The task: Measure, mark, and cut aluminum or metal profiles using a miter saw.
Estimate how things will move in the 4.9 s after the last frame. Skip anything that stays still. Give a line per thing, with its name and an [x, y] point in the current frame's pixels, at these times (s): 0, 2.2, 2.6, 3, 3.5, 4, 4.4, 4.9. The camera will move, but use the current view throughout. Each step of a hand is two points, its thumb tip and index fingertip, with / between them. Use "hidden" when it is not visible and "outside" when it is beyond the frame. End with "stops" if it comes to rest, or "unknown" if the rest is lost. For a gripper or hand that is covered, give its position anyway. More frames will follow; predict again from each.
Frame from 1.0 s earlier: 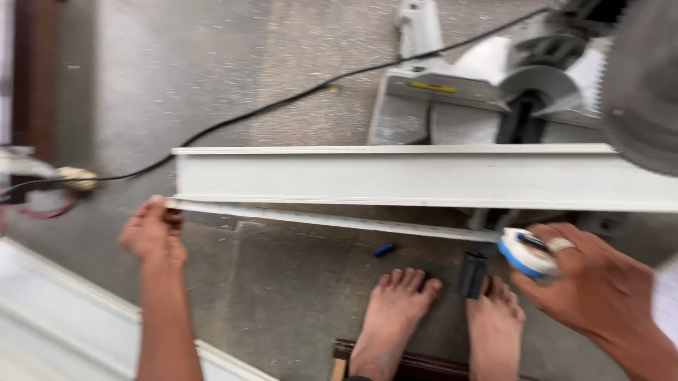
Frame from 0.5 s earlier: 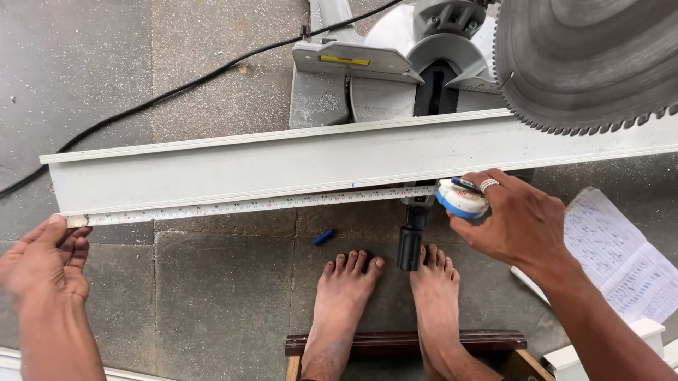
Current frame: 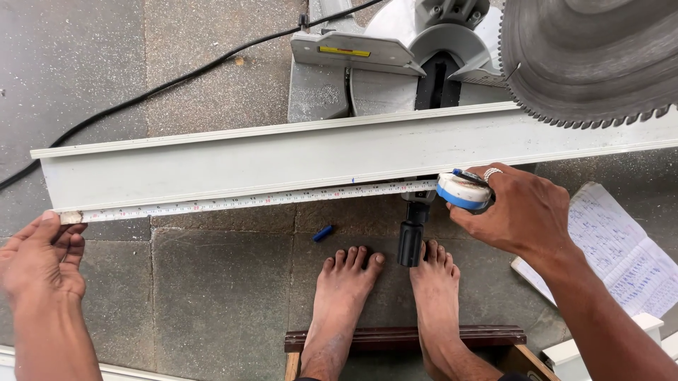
long white aluminum profile: [355, 153] [355, 153] [411, 129] [423, 177] outside outside [259, 100] [316, 60]
blue and white tape measure: [463, 190] [509, 259] [536, 249] stops
black and blue pen: [471, 178] [515, 242] [548, 226] stops
left hand: [358, 286]/[374, 254] [379, 307]/[368, 289] [364, 256]/[365, 241] [267, 216]/[238, 152] [665, 329]/[616, 146] unknown
right hand: [456, 215]/[473, 177] [503, 252]/[521, 259] [561, 153]/[533, 164] [611, 170]/[569, 157] unknown

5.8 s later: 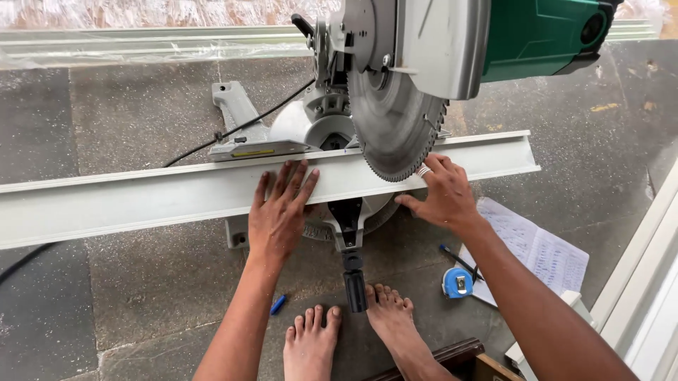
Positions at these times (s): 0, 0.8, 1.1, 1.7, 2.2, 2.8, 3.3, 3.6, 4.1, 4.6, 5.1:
long white aluminum profile: [238, 190] [229, 181] [199, 186] [171, 185] [185, 182] [180, 185] [185, 186] [191, 185] [188, 186] [188, 187] [181, 188]
green and grey miter saw head: [450, 53] [462, 40] [463, 174] [394, 213] [425, 182] [379, 228] [374, 214] [382, 212] [378, 219] [374, 218] [366, 220]
left hand: [317, 206]/[316, 170] [295, 199]/[315, 169] [288, 202]/[313, 171] [287, 203]/[309, 174] [290, 201]/[311, 173] [289, 203]/[308, 172] [291, 203]/[309, 174] [292, 203]/[310, 174] stops
right hand: [406, 192]/[424, 176] [381, 304]/[375, 281] [517, 201]/[548, 176] [489, 211]/[517, 187] [510, 196]/[545, 178] [480, 222]/[521, 217] [472, 228]/[505, 197] [474, 230]/[509, 197] [470, 227]/[504, 200] [471, 227]/[504, 210] [467, 221]/[503, 224]

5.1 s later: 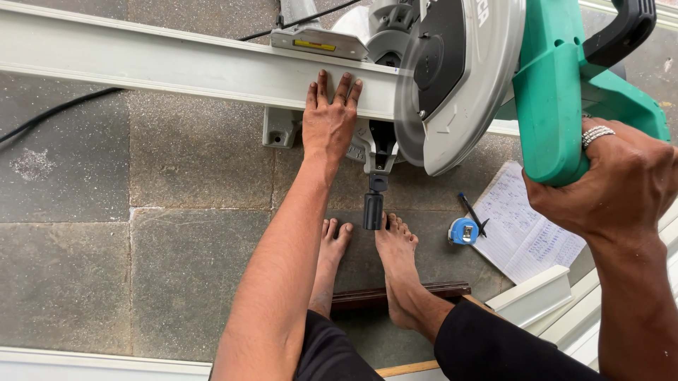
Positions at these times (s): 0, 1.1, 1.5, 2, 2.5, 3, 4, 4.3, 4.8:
long white aluminum profile: [217, 67] [211, 67] [202, 66] [201, 60] [209, 61] [236, 65] [307, 88] [302, 93] [245, 89]
short white profile offcut: hidden hidden hidden hidden hidden hidden hidden [662, 143] [488, 119]
green and grey miter saw head: [514, 69] [504, 74] [501, 71] [493, 73] [486, 80] [481, 87] [569, 42] outside outside
left hand: [340, 108]/[360, 81] [337, 109]/[361, 79] [337, 108]/[359, 78] [336, 108]/[359, 77] [334, 106]/[359, 74] [334, 105]/[357, 74] [337, 126]/[352, 93] [326, 123]/[330, 100] [324, 121]/[336, 89]
right hand: [531, 152]/[569, 161] [525, 155]/[553, 163] [519, 155]/[547, 159] [504, 155]/[539, 163] [489, 161]/[524, 173] [486, 167]/[510, 170] [614, 100]/outside outside [515, 171]/[523, 146]

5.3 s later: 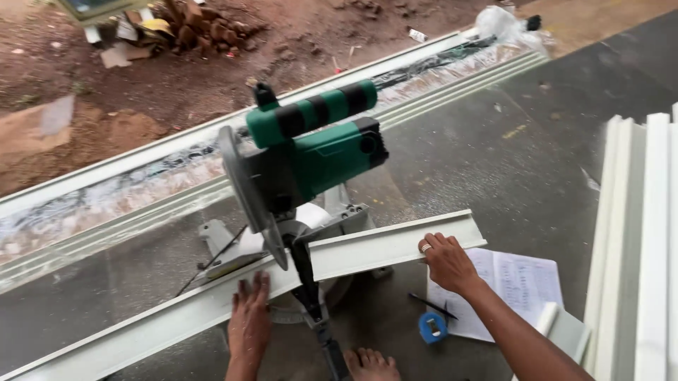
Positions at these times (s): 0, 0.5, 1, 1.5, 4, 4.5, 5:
long white aluminum profile: [148, 333] [175, 322] [115, 343] [168, 313] stops
short white profile offcut: [394, 244] [477, 235] [442, 243] [433, 237] stops
blue and white tape measure: [432, 327] [432, 327] [432, 327] [416, 324] [325, 285] [364, 258] [404, 251]
left hand: [261, 304]/[266, 270] [257, 325]/[218, 305] [169, 330]/[176, 339] [252, 362]/[246, 355] [86, 365]/[103, 348] [126, 322]/[127, 320] [138, 314]/[136, 314]
right hand: [430, 261]/[426, 250] [482, 259]/[488, 251] [479, 267]/[477, 260] [424, 345]/[415, 304] unknown

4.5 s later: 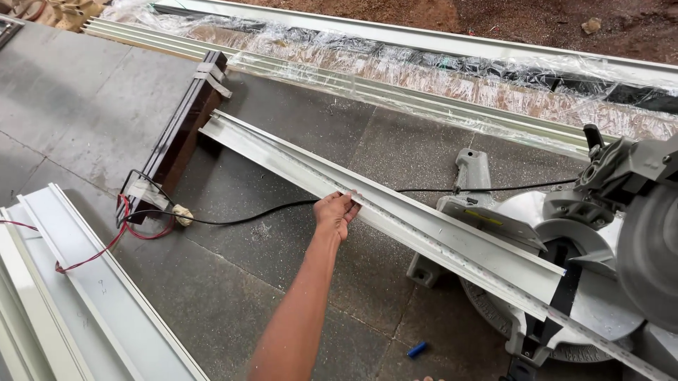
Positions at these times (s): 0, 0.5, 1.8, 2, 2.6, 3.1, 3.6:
blue and white tape measure: [636, 363] outside outside outside outside outside outside
left hand: [348, 193]/[349, 191] [359, 194]/[358, 192] outside outside outside outside outside

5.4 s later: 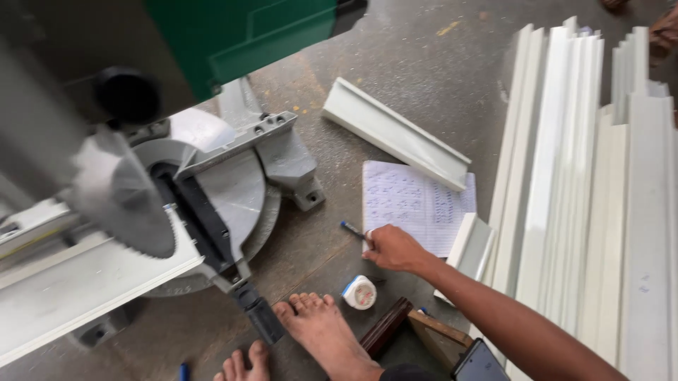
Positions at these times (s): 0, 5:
long white aluminum profile: [90, 280] outside
right hand: [361, 257]/[373, 252] outside

